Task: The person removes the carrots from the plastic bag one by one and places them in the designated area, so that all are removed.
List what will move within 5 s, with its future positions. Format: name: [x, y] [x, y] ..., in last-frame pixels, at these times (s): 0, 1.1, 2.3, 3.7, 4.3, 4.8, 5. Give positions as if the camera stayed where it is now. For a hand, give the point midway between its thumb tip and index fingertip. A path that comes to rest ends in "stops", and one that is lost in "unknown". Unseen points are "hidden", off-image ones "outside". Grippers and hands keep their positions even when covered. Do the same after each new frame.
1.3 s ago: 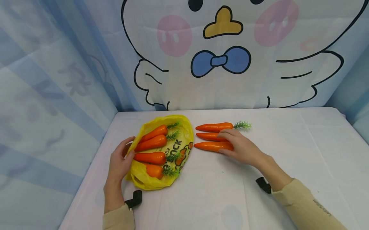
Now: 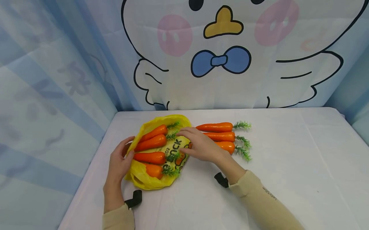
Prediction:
right hand: [179, 143] [156, 145] [153, 151] [154, 157] [154, 158] [158, 156] [162, 153]

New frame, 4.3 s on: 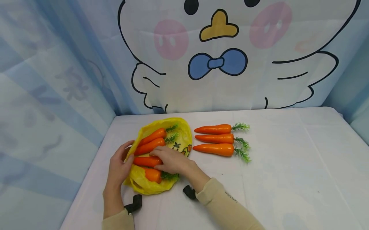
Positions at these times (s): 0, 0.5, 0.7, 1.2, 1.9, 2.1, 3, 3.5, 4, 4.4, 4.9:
orange toy carrot: [152, 162] [153, 160] [155, 158] [157, 157] [155, 157] [155, 157] [155, 155] [161, 155] [171, 157] [180, 158] [194, 160]
right hand: [153, 161] [157, 159] [161, 157] [160, 155] [159, 158] [159, 157] [160, 156] [167, 155] [178, 157] [186, 159] [200, 161]

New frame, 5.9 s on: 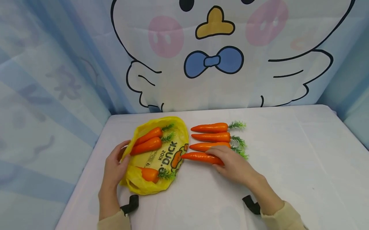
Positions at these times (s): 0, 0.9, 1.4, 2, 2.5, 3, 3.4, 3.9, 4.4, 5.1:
right hand: [210, 159] [213, 159] [214, 160] [215, 161] [215, 161] [214, 160] [213, 160] [211, 159] [206, 157] [182, 154]

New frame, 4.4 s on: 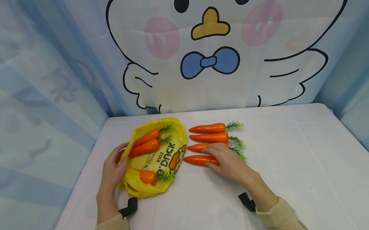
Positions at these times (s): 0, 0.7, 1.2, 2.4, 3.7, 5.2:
light orange toy carrot: [146, 176] [146, 176] [146, 176] [146, 176] [145, 173] [148, 164]
right hand: [204, 158] [180, 155] [162, 156] [144, 170] [145, 173] [155, 163]

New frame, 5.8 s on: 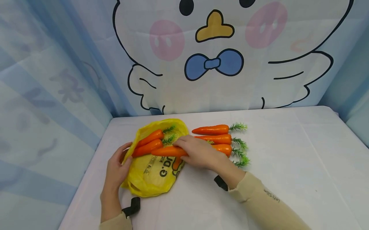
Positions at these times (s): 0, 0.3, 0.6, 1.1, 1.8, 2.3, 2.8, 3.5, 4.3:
light orange toy carrot: [173, 151] [186, 142] [201, 133] [226, 127] [253, 131] [262, 135] [267, 135] [266, 131] [266, 130]
right hand: [178, 152] [191, 145] [205, 136] [231, 129] [257, 132] [265, 135] [269, 135] [270, 130] [268, 129]

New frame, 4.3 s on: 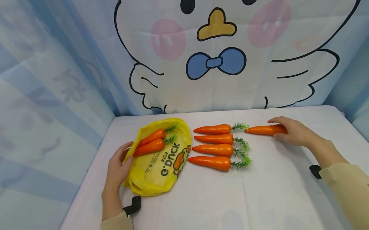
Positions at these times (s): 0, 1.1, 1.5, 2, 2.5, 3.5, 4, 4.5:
right hand: [271, 129] [241, 120] [226, 120] [208, 122] [200, 124] [185, 122] [169, 130] [160, 136]

